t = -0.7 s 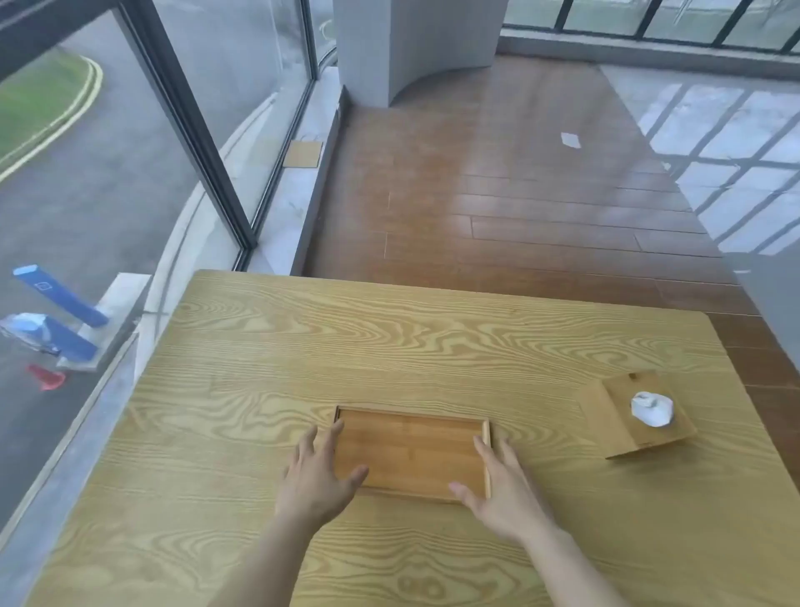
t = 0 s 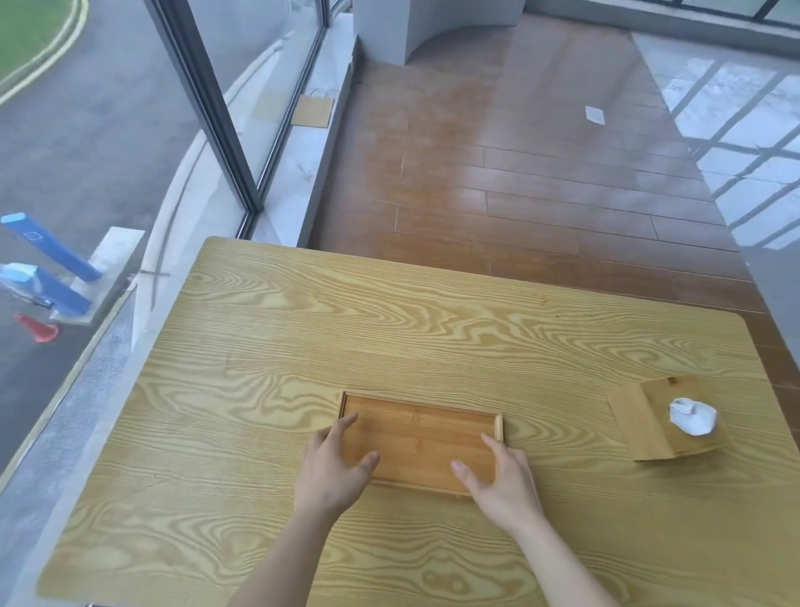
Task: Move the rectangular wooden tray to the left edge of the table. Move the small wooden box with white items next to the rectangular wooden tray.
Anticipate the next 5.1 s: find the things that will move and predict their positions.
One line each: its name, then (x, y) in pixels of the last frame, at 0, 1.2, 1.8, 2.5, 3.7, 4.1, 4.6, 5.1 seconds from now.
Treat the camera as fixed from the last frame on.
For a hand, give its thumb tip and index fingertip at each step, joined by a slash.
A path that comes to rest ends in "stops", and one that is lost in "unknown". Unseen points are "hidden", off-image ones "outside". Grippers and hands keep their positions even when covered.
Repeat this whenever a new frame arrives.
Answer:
rectangular wooden tray: (420, 444) (160, 426) (161, 412) (168, 407) (182, 390) stops
left hand: (376, 452)/(354, 412) (152, 482)/(126, 475) (168, 461)/(124, 438) (174, 458)/(134, 427) (332, 385)/(294, 324) (557, 407)/(513, 339) (715, 429)/(648, 366) (703, 438)/(619, 390)
right hand: (453, 465)/(483, 434) (169, 381)/(194, 344) (175, 423)/(179, 363) (187, 429)/(181, 372) (373, 387)/(409, 325) (604, 406)/(634, 356) (748, 409)/(772, 400) (703, 413)/(697, 405)

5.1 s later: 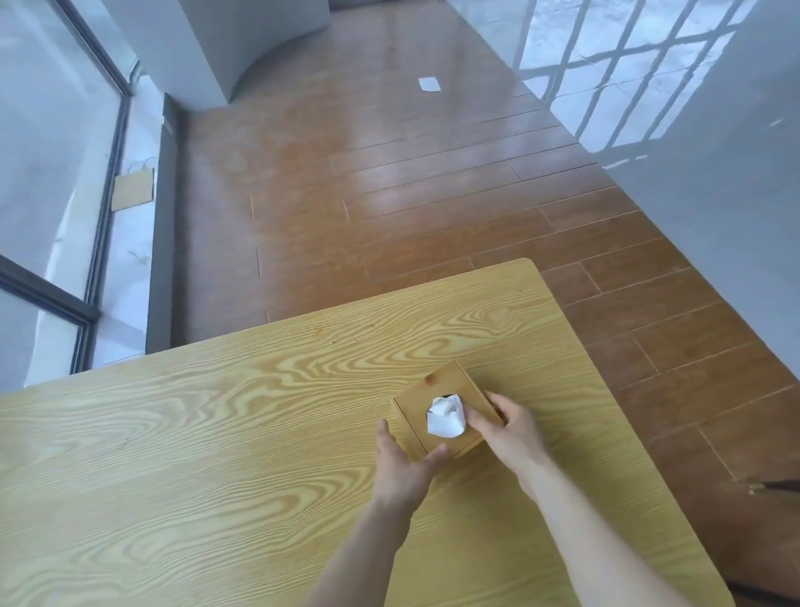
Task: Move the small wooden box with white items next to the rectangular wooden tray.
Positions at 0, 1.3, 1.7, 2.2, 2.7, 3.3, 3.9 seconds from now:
small wooden tissue box: (444, 413) (82, 453) outside outside outside outside outside
left hand: (449, 443)/(382, 413) (19, 509)/(18, 452) outside outside outside outside outside
right hand: (457, 408)/(470, 391) (91, 477)/(114, 448) outside outside outside outside outside

